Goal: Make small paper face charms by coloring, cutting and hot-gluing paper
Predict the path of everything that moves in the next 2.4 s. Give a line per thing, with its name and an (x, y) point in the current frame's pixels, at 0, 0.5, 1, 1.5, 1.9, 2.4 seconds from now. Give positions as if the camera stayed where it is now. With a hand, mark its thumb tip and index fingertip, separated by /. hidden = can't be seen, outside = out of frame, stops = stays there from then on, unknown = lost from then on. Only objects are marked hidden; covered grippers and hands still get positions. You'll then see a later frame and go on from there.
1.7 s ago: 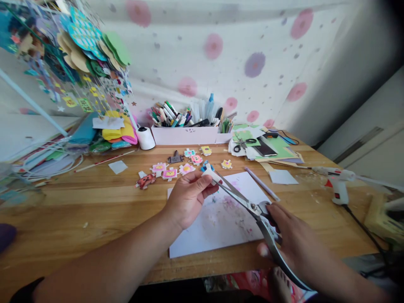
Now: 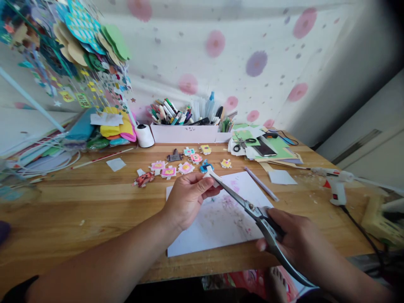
large silver scissors: (258, 215) (256, 214) (255, 215) (251, 220) (249, 224) (270, 194)
small folded white paper piece: (209, 173) (211, 174) (213, 173) (213, 173) (211, 170) (216, 178)
left hand: (217, 180)/(212, 183) (220, 182)/(218, 184) (221, 183)/(219, 179) (217, 181)/(218, 181) (212, 175)/(211, 177) (222, 183)/(221, 187)
right hand: (255, 239)/(268, 235) (255, 241)/(266, 236) (252, 240)/(261, 237) (248, 243)/(261, 247) (250, 246)/(260, 250) (256, 222)/(260, 223)

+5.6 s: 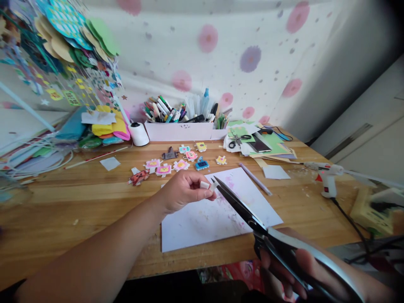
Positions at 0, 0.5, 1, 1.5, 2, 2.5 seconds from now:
large silver scissors: hidden (272, 185) (255, 172) (252, 176) (253, 171) (249, 169)
small folded white paper piece: (206, 185) (219, 200) (217, 204) (220, 207) (217, 196) (112, 168)
tiny white paper cutouts: hidden hidden (227, 205) (228, 202) (230, 197) (231, 197)
left hand: (213, 195)/(212, 194) (224, 207)/(219, 210) (222, 209)/(219, 214) (224, 211)/(223, 216) (224, 204)/(222, 205) (125, 168)/(126, 168)

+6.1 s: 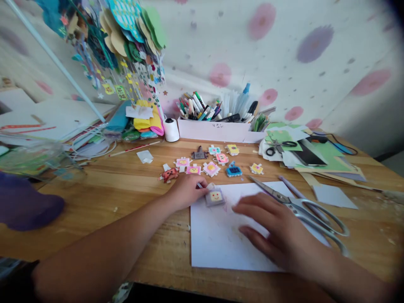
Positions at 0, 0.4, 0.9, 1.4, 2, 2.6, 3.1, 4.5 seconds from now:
square lavender paper face charm: (215, 197) (214, 197) (232, 199) (228, 198) (232, 197) (242, 209) (235, 205) (234, 207)
tiny white paper cutouts: (205, 186) (204, 184) (201, 191) (203, 179) (213, 197) (219, 212) (218, 207) (217, 216)
left hand: (208, 189)/(207, 192) (205, 186)/(203, 191) (204, 188)/(204, 191) (205, 177)/(207, 181) (218, 193)/(214, 196) (225, 208)/(220, 212) (221, 204)/(217, 209) (223, 212)/(221, 213)
right hand: (247, 232)/(232, 216) (224, 206)/(215, 194) (242, 207)/(233, 197) (236, 206)/(229, 195) (240, 209)/(240, 199) (252, 220)/(251, 213) (246, 214)/(243, 207) (249, 218)/(243, 207)

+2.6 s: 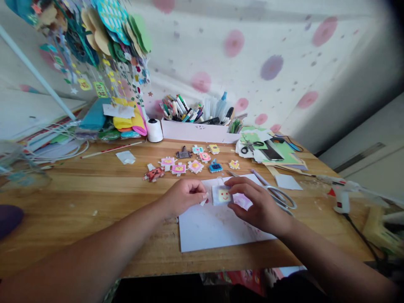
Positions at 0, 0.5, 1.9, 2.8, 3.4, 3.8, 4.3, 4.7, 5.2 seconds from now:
square lavender paper face charm: (223, 195) (217, 195) (217, 195) (257, 180) (251, 192) (251, 212) (245, 200) (251, 202) (250, 206)
left hand: (209, 197)/(205, 201) (206, 195)/(202, 200) (207, 200)/(205, 202) (261, 192)/(256, 193) (249, 189)/(244, 173) (248, 215)/(248, 206) (240, 202)/(256, 200) (242, 202)/(258, 205) (243, 205)/(256, 207)
right hand: (231, 203)/(230, 196) (226, 201)/(224, 194) (229, 202)/(223, 193) (256, 198)/(253, 187) (262, 202)/(258, 197) (266, 212)/(254, 201) (257, 202)/(256, 196) (256, 200)/(261, 198) (257, 202)/(261, 195)

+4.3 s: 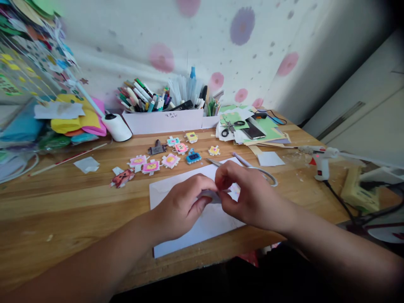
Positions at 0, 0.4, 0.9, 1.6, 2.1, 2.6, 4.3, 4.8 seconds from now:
white hot glue gun: (321, 157) (321, 157) (321, 157) (321, 157) (321, 157) (321, 157) (275, 202) hidden
square lavender paper face charm: (212, 195) (217, 197) (217, 202) (209, 197) (210, 196) (206, 193) (196, 185) (198, 188)
left hand: (208, 199)/(222, 195) (208, 199)/(223, 200) (211, 201)/(223, 202) (216, 205)/(222, 192) (216, 202)/(217, 195) (212, 190)/(212, 191) (204, 186)/(208, 179) (208, 192)/(211, 182)
right hand: (225, 195)/(220, 191) (222, 194)/(225, 192) (222, 197)/(227, 188) (230, 194)/(229, 192) (231, 195)/(229, 190) (260, 177)/(257, 170) (254, 218)/(249, 209) unknown

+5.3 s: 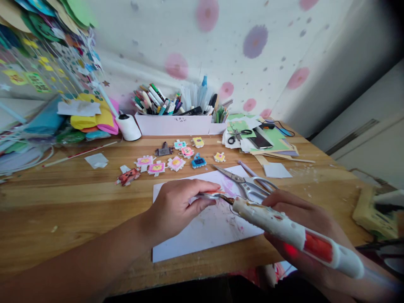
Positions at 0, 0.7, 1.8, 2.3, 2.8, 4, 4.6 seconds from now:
white hot glue gun: hidden (282, 238) (278, 233) (274, 230) (272, 232) (307, 218) (300, 181)
square lavender paper face charm: (208, 195) (209, 199) (209, 205) (209, 205) (208, 201) (203, 194) (204, 196)
left hand: (213, 200)/(218, 190) (219, 203)/(221, 199) (214, 192)/(214, 200) (214, 193)/(213, 199) (214, 190)/(210, 196) (215, 192)/(208, 188) (215, 192)/(209, 190)

